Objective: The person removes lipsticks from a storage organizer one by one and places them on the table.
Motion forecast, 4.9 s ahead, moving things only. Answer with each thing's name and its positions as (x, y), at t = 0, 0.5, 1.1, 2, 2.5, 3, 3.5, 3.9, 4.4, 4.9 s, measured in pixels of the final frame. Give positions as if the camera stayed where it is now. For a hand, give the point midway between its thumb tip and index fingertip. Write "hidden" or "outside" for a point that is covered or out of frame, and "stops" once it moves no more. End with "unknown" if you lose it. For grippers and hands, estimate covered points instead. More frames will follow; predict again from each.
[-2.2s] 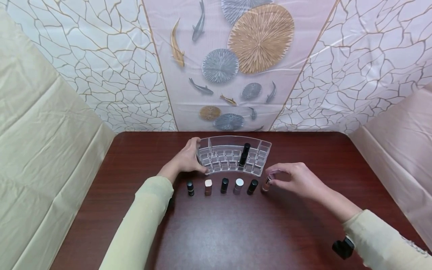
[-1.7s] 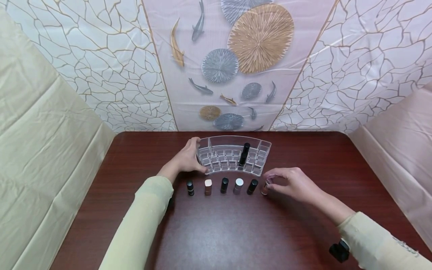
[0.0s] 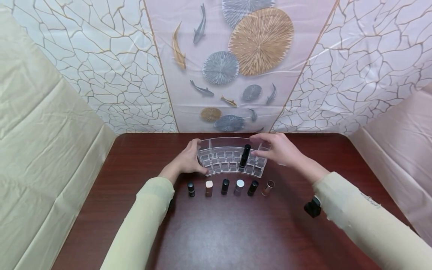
plain black lipstick tube: (246, 151) (246, 151) (246, 151) (248, 145) (251, 144) (263, 148) (278, 153) (280, 160) (282, 171) (283, 181)
right hand: (255, 146) (252, 144) (249, 146) (252, 139) (255, 137) (268, 141) (283, 147) (286, 154) (288, 165) (289, 175)

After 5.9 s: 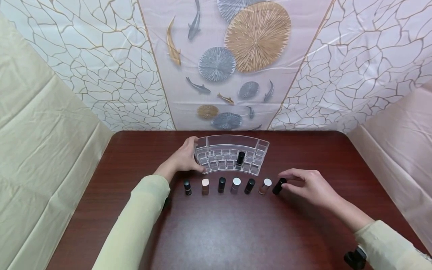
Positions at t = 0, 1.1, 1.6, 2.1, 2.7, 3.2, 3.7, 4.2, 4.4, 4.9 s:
black lipstick tube with thin metallic band: (240, 159) (240, 159) (240, 159) (240, 159) (240, 159) (241, 159) (241, 159) (241, 157) (242, 156) (254, 154)
right hand: (284, 181) (275, 164) (258, 155) (249, 152) (245, 155) (243, 155) (242, 155) (243, 153) (245, 151) (257, 148)

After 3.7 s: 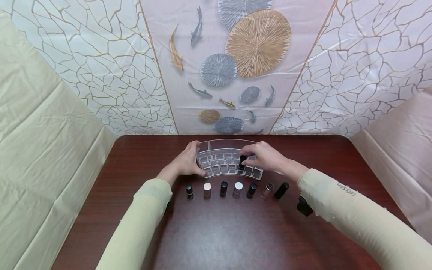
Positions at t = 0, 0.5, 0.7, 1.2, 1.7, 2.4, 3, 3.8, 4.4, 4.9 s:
black lipstick tube with thin metallic band: (242, 163) (242, 161) (244, 160) (255, 157) (274, 159) (297, 166) (304, 179) (299, 188) stops
right hand: (244, 159) (245, 157) (247, 155) (259, 152) (278, 154) (302, 160) (309, 174) (304, 182) stops

